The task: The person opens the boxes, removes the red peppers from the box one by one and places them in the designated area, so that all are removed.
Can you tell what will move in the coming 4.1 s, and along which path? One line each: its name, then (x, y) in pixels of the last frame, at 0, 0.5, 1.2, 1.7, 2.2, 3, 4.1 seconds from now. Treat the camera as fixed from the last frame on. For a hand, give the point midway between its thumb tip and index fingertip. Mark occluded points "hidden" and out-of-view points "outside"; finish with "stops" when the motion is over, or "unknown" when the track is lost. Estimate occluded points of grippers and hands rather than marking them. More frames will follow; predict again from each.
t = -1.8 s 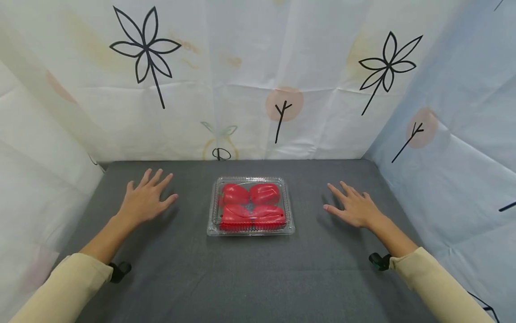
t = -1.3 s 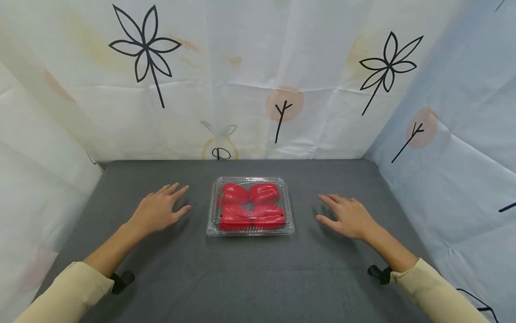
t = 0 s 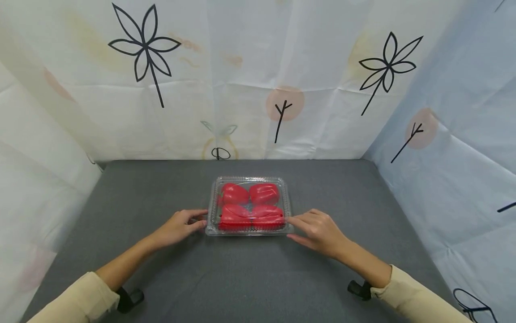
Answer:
left hand: (206, 218) (206, 219) (210, 223) (211, 224) (213, 225) stops
right hand: (286, 231) (270, 238) (247, 243) (239, 244) (236, 240) (235, 236) (238, 232)

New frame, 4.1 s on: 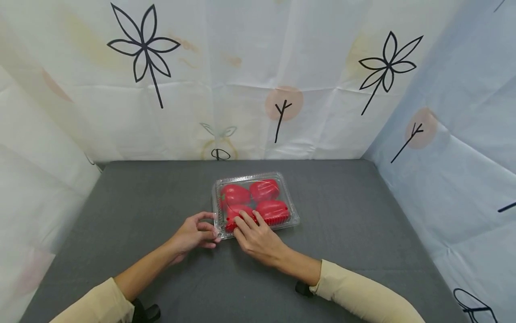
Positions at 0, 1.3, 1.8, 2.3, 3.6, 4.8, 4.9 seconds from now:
left hand: (215, 226) (215, 226) (217, 226) (216, 227) (214, 221) (212, 213) (211, 212)
right hand: (238, 233) (238, 231) (238, 225) (238, 231) (278, 206) (286, 199) (286, 198)

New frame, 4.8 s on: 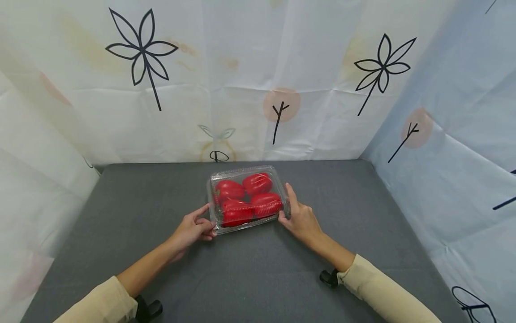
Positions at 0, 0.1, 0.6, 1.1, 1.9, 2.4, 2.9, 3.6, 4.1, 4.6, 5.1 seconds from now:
clear plastic clamshell box: (248, 201) (247, 201) (248, 201) (248, 204) (250, 212) (252, 217) (253, 219) (255, 225) stops
red bell pepper: (267, 205) (267, 206) (266, 206) (267, 209) (268, 224) (271, 233) (273, 237) (276, 248) (277, 244) stops
red bell pepper: (257, 185) (258, 185) (259, 185) (260, 187) (262, 200) (265, 208) (266, 211) (270, 220) (271, 215) stops
red bell pepper: (237, 214) (237, 213) (236, 211) (235, 213) (235, 226) (237, 236) (238, 241) (240, 249) (242, 245) stops
left hand: (210, 214) (210, 213) (209, 212) (210, 212) (210, 224) (212, 232) (213, 238) (214, 245) (215, 243) stops
right hand: (284, 199) (284, 199) (285, 202) (283, 205) (294, 180) (297, 164) (288, 155) (284, 175) (281, 182) (284, 181) (282, 202)

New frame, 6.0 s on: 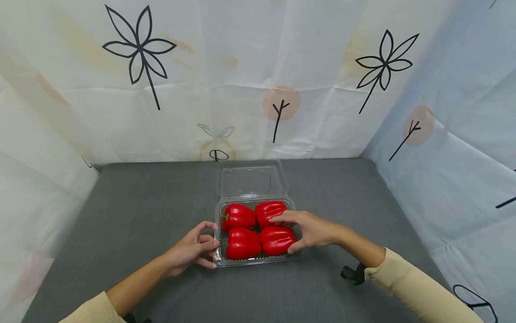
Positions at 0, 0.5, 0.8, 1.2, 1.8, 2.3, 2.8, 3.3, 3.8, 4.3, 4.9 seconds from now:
red bell pepper: (277, 240) (278, 240) (277, 240) (278, 240) (278, 240) (281, 237) (291, 224) (303, 201) (325, 181) (335, 185) (343, 185)
right hand: (277, 239) (276, 241) (276, 241) (276, 241) (276, 240) (280, 235) (290, 222) (304, 200) (328, 179) (339, 183) (347, 184)

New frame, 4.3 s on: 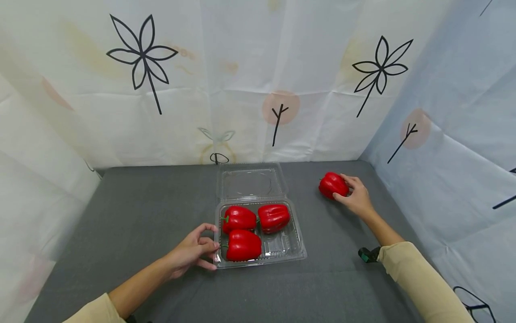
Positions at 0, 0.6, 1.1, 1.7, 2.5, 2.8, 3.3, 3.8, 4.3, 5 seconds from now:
red bell pepper: (274, 218) (274, 218) (274, 218) (274, 218) (273, 218) (274, 217) (284, 205) (300, 190) (313, 186) (319, 191)
right hand: (338, 185) (346, 186) (343, 185) (292, 201) (271, 216) (271, 216) (283, 205) (301, 191) (315, 183) (322, 187)

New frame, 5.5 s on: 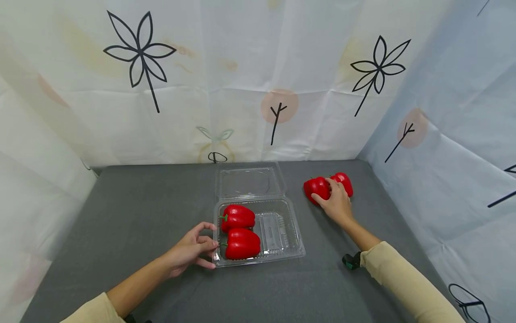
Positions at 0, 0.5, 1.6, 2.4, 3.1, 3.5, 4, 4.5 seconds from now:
right hand: (321, 188) (306, 184) (248, 236) (240, 244) (240, 244) (239, 244) (241, 244) (245, 241)

